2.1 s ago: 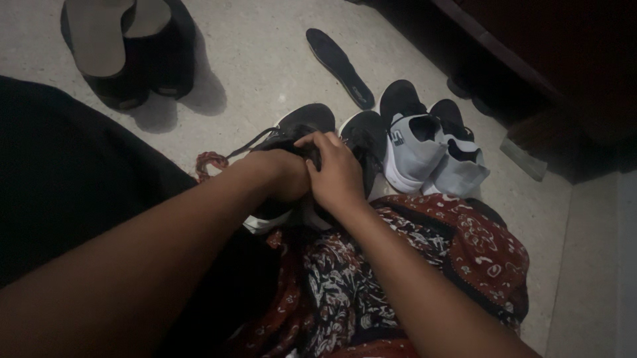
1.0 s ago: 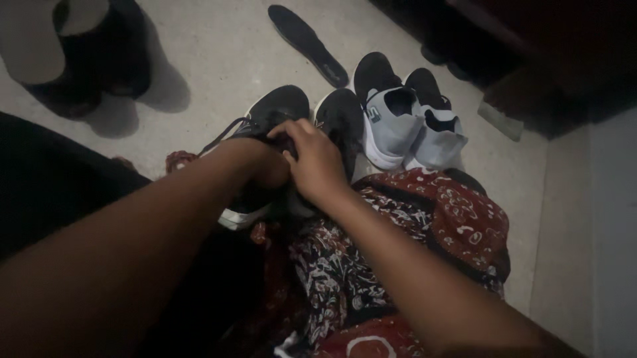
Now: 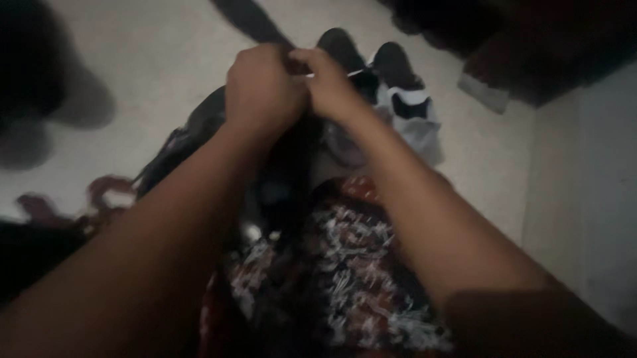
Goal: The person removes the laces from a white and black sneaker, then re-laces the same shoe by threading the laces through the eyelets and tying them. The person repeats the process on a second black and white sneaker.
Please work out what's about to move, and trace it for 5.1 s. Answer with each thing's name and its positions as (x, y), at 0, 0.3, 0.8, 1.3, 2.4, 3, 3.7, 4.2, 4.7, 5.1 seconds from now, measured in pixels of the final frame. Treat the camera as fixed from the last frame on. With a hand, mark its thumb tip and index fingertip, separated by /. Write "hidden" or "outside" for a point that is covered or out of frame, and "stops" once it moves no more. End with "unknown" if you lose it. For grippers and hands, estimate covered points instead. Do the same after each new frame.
black insole: (254, 22) (254, 22) (239, 15) (282, 49) (202, 187) (111, 169) (83, 248) (106, 258) (236, 222) (230, 222)
black sneaker with white sole: (289, 164) (289, 164) (289, 164) (289, 164) (289, 164) (281, 163) (283, 161) (283, 149) (298, 153) (301, 125)
left hand: (296, 77)/(289, 63) (274, 62)/(262, 54) (264, 69)/(256, 58) (264, 52)/(258, 42) (239, 191)/(216, 188) (213, 176)/(185, 163) (185, 209)/(180, 187) (214, 193)/(210, 175) (264, 173)/(249, 146) (296, 179)/(283, 155)
right hand: (293, 74)/(288, 51) (272, 58)/(261, 39) (253, 47)/(247, 42) (315, 58)/(340, 45) (297, 174)/(306, 104) (310, 154)/(307, 130) (315, 150)/(298, 85) (300, 142)/(312, 87) (307, 139)/(306, 108) (310, 135)/(310, 110)

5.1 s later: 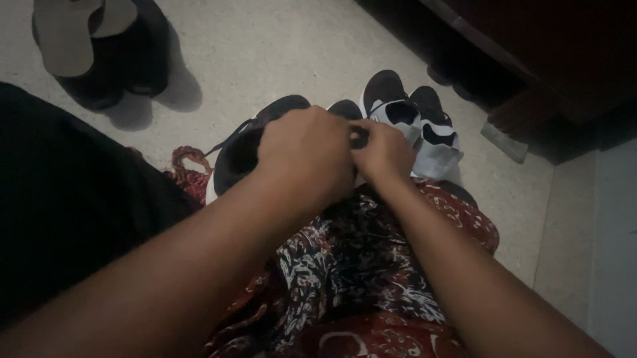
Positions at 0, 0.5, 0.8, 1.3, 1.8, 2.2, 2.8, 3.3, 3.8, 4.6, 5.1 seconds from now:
black insole: (340, 168) (340, 167) (340, 166) (340, 165) (340, 164) (352, 151) (312, 152) (289, 111) (290, 124) (292, 139) (300, 146)
black sneaker with white sole: (348, 134) (341, 109) (339, 146) (349, 131) (342, 144) (342, 136) (326, 161) (315, 165) (336, 157) (317, 168) (312, 170)
left hand: (340, 176)/(330, 156) (338, 151)/(338, 151) (340, 166)/(318, 162) (340, 149)/(325, 145) (331, 176)/(315, 168) (339, 178)/(339, 175) (288, 158)/(287, 141) (277, 146)/(270, 129) (309, 141)/(304, 128) (325, 142)/(330, 141) (298, 152)/(284, 113)
right hand: (348, 147)/(351, 125) (353, 137)/(361, 132) (349, 153)/(355, 140) (355, 143)/(359, 140) (355, 155)/(363, 133) (365, 135)/(373, 132) (342, 166)/(355, 156) (330, 170)/(345, 124) (337, 166)/(359, 127) (337, 181)/(344, 142) (333, 149)/(347, 152)

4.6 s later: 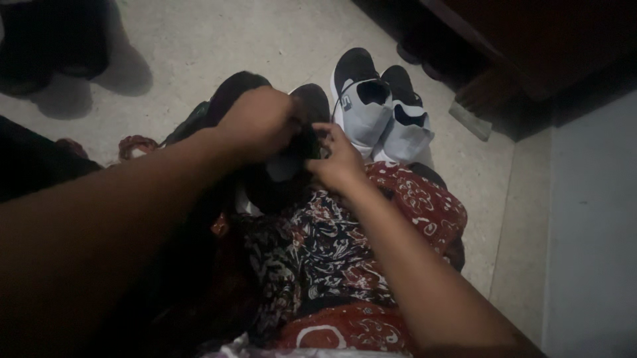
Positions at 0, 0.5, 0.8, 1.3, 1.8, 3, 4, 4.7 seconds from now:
black insole: (261, 124) (269, 131) (232, 110) (265, 165) (294, 163) hidden hidden hidden
black sneaker with white sole: (194, 124) (194, 124) (194, 124) (194, 124) (194, 124) (194, 124) (194, 124) (223, 130)
left hand: (295, 127)/(301, 125) (266, 137)/(250, 96) (253, 142)/(215, 121) (246, 182)/(239, 171) (289, 169)/(265, 146) (285, 144)/(278, 136) (298, 201)/(297, 196) (230, 184)/(216, 152)
right hand: (310, 166)/(316, 127) (305, 134)/(319, 136) (305, 130)/(321, 128) (303, 134)/(311, 131) (303, 138)/(309, 133) (304, 136)/(311, 127) (300, 151)/(302, 130) (286, 160)/(320, 128)

